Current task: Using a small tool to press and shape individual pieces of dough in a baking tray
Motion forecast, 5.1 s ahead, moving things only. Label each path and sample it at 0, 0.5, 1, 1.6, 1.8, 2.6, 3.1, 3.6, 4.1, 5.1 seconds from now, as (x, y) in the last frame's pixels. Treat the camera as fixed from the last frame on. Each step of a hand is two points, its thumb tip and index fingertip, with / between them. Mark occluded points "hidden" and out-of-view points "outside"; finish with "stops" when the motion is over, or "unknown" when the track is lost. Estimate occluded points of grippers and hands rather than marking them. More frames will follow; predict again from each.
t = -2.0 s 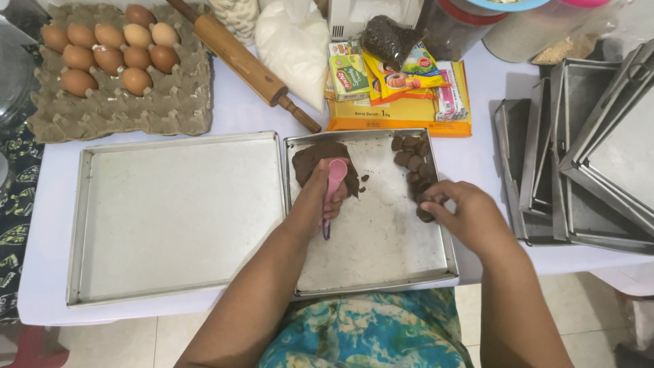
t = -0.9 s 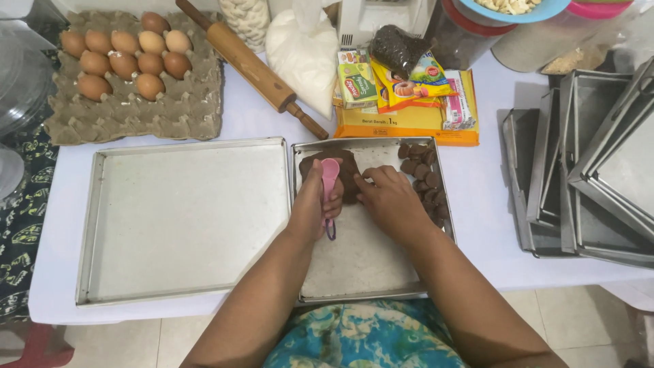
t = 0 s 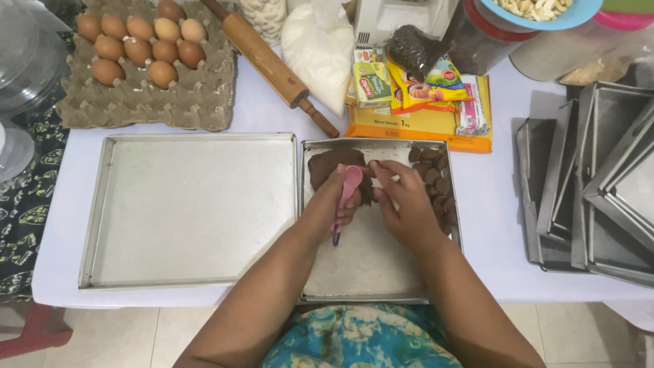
small brown dough piece: (372, 171) (356, 181) (359, 182) (355, 180) stops
left hand: (340, 174)/(364, 186) (345, 169)/(366, 180) (348, 172)/(368, 181) (343, 165)/(356, 203) (346, 166)/(363, 192) (340, 159)/(367, 174) (340, 161)/(366, 168) (341, 164)/(367, 170) (342, 162)/(367, 170) (340, 166)/(361, 192)
right hand: (378, 188)/(371, 163) (380, 190)/(357, 189) (384, 188)/(361, 172) (390, 188)/(363, 176) (404, 181)/(374, 167) (369, 201)/(375, 200) (387, 193)/(385, 183) (396, 182)/(388, 173) (374, 219)/(375, 211) (385, 191)/(361, 183)

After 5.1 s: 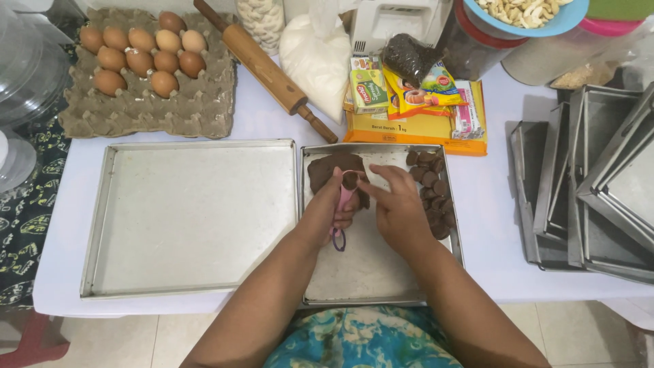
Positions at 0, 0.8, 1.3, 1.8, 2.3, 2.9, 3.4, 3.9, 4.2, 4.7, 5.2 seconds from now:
small brown dough piece: (350, 180) (350, 181) (351, 180) (351, 181) (351, 182) (350, 179) (349, 182) (355, 184) (358, 189) (403, 182) (438, 217)
left hand: (338, 169)/(359, 195) (339, 171)/(356, 198) (335, 157)/(354, 193) (337, 172)/(359, 192) (338, 173)/(360, 196) (339, 165)/(362, 188) (337, 172)/(361, 194) (345, 170)/(366, 178) (348, 173)/(370, 182) (337, 166)/(363, 177) (337, 168)/(363, 176)
right hand: (382, 193)/(359, 185) (376, 195)/(351, 177) (379, 192)/(347, 187) (383, 190)/(355, 173) (384, 193)/(354, 170) (374, 203)/(344, 184) (381, 197)/(352, 177) (379, 200)/(350, 182) (361, 205)/(353, 188) (405, 188)/(399, 177) (443, 222)/(438, 214)

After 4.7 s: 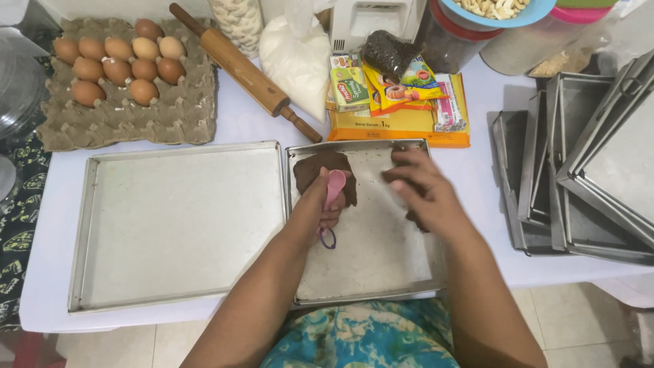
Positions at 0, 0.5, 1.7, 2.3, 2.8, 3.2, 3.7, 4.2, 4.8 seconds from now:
small brown dough piece: (389, 178) (428, 211) hidden hidden hidden hidden hidden hidden hidden
small brown dough piece: hidden hidden (350, 176) (361, 181) (354, 175) (358, 188) (345, 170) (338, 181) (336, 180)
left hand: (324, 166)/(351, 176) (323, 168)/(350, 174) (319, 162)/(345, 167) (320, 164)/(348, 169) (321, 164)/(347, 168) (319, 164)/(346, 168) (325, 169)/(348, 185) (324, 160)/(347, 189) (319, 157)/(342, 195)
right hand: (392, 184)/(385, 174) (433, 216)/(427, 208) (377, 182)/(352, 180) (384, 185)/(365, 179) (373, 181)/(350, 168) (373, 189)/(360, 187) (368, 185)/(345, 160) (370, 189)/(342, 178) (363, 193)/(334, 183)

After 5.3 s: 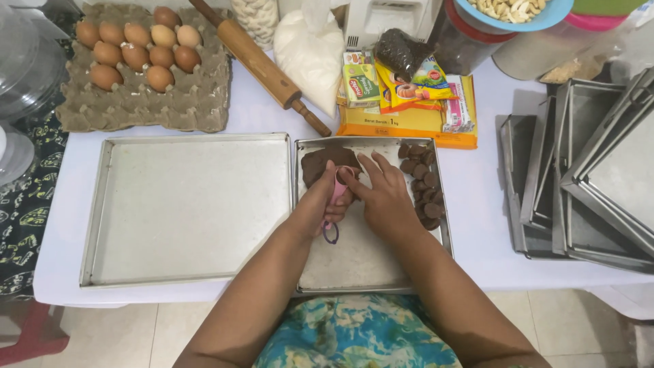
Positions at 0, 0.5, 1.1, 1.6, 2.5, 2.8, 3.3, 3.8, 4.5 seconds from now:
left hand: (329, 153)/(357, 187) (328, 147)/(350, 191) (330, 152)/(357, 185) (331, 155)/(361, 175) (330, 166)/(355, 176) (327, 162)/(354, 166) (327, 154)/(359, 163) (327, 155)/(359, 161) (342, 164)/(362, 172)

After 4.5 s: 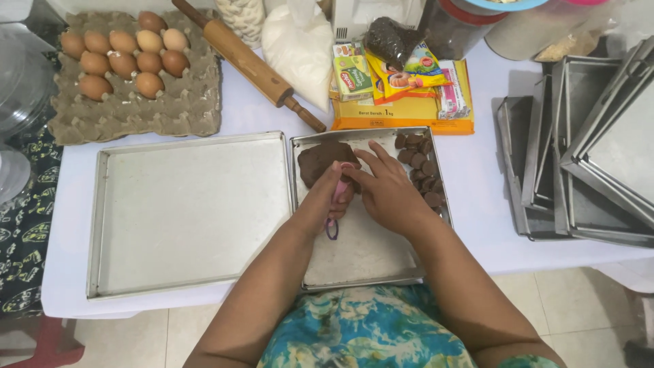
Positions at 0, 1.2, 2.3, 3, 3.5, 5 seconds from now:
pink measuring spoon set: (339, 188) (337, 180) (328, 174) (329, 175) stops
small brown dough piece: (347, 172) (436, 193) hidden hidden hidden hidden
small brown dough piece: hidden hidden (347, 149) (367, 170) (338, 164) (333, 165)
left hand: (338, 158)/(359, 165) (328, 157)/(357, 162) (315, 150)/(345, 151) (316, 150)/(347, 154) (326, 149)/(344, 182) (318, 152)/(349, 159)
right hand: (366, 188)/(346, 172) (445, 196)/(442, 189) (373, 161)/(347, 151) (373, 176)/(370, 172) (358, 180)/(337, 166) (392, 166)/(364, 150)

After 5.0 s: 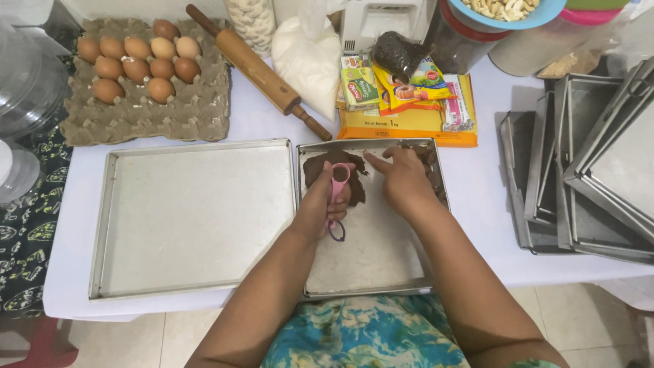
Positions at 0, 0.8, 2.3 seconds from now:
left hand: (326, 161)/(356, 169) (327, 160)/(356, 165) (333, 159)/(353, 189)
right hand: (398, 176)/(370, 160) (374, 176)/(370, 177) (367, 188)/(339, 178)

